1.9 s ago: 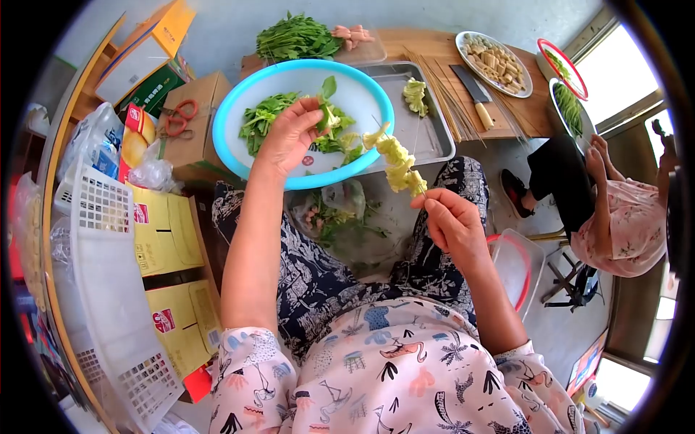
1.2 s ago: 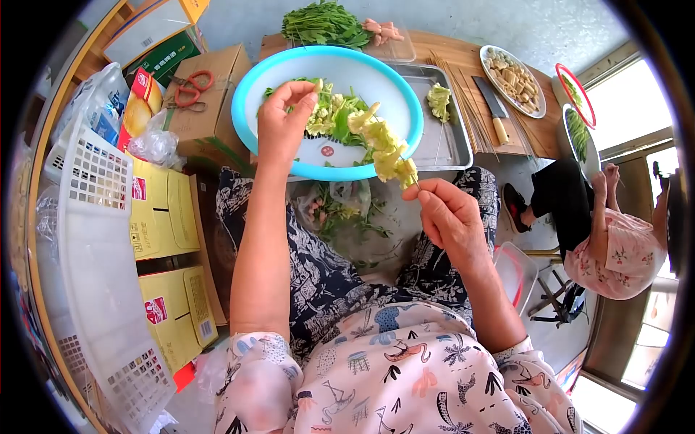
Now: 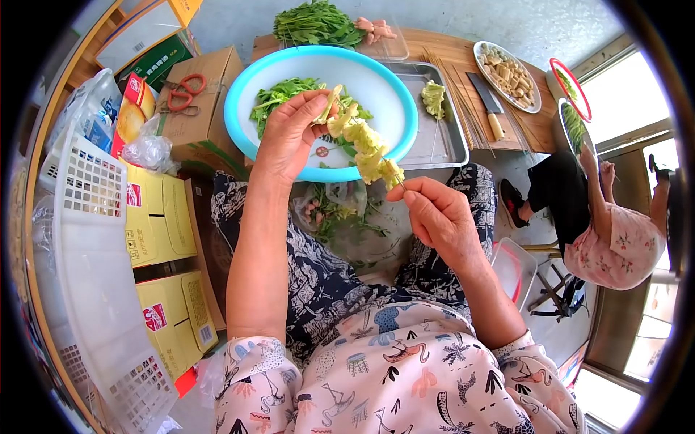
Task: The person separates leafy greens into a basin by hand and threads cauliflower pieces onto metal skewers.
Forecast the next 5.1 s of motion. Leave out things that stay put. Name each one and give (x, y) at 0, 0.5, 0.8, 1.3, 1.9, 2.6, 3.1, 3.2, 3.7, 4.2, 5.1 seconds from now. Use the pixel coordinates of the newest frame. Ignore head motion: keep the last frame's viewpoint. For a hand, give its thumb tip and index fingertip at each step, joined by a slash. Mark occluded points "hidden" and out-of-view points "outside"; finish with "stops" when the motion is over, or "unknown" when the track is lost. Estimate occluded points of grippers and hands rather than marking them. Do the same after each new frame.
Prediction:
metal skewer with cauliflower: (368, 150) (367, 151) (367, 151) (366, 152) (367, 148) (363, 141) (443, 99) (448, 92) (418, 95) stops
cauliflower floret: (330, 103) (329, 103) (330, 102) (331, 105) (341, 114) (335, 112) (426, 72) (437, 69) (411, 86) stops
left hand: (319, 97)/(331, 93) (319, 97)/(330, 94) (319, 98)/(330, 96) (320, 101)/(330, 99) (326, 104)/(336, 101) (323, 101)/(333, 101) (317, 95)/(328, 95) (321, 96)/(330, 96) (328, 98)/(335, 99) (335, 99)/(342, 101) (348, 107)/(349, 105)

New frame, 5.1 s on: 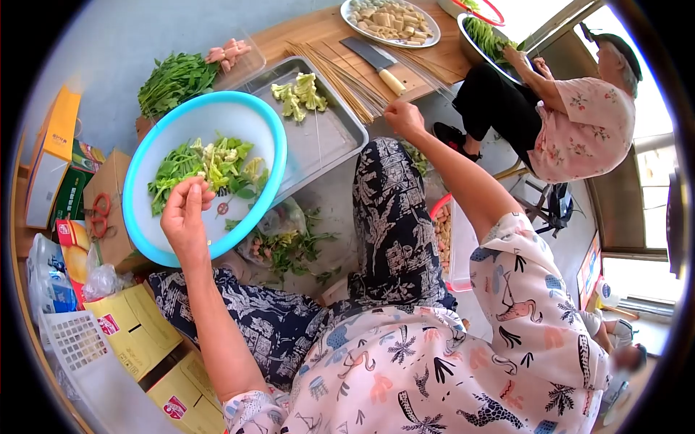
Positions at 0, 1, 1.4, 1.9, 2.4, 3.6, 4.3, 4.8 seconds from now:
bare metal skewer: hidden (384, 105) (390, 184) (313, 255) (247, 108) (264, 124) (264, 115) (258, 115)
loose leafy greens: (176, 169) (176, 169) (176, 169) (176, 169) (176, 169) (169, 174) (166, 182) (184, 195)
pile of cauliflower pieces: (219, 162) (219, 162) (219, 162) (219, 162) (219, 162) (219, 162) (219, 162) (231, 153)
left hand: (194, 184)/(198, 178) (197, 185)/(202, 178) (285, 189)/(290, 171) (317, 252)/(332, 253) (216, 169)/(211, 151) (206, 164)/(204, 156) (196, 163)/(187, 158) (222, 155)/(221, 153)
right hand: (387, 115)/(386, 115) (392, 112)/(395, 117) (411, 196)/(412, 205) (338, 220)/(322, 219) (235, 65)/(223, 77) (242, 85)/(233, 100) (249, 87)/(241, 100) (239, 80)/(230, 93)

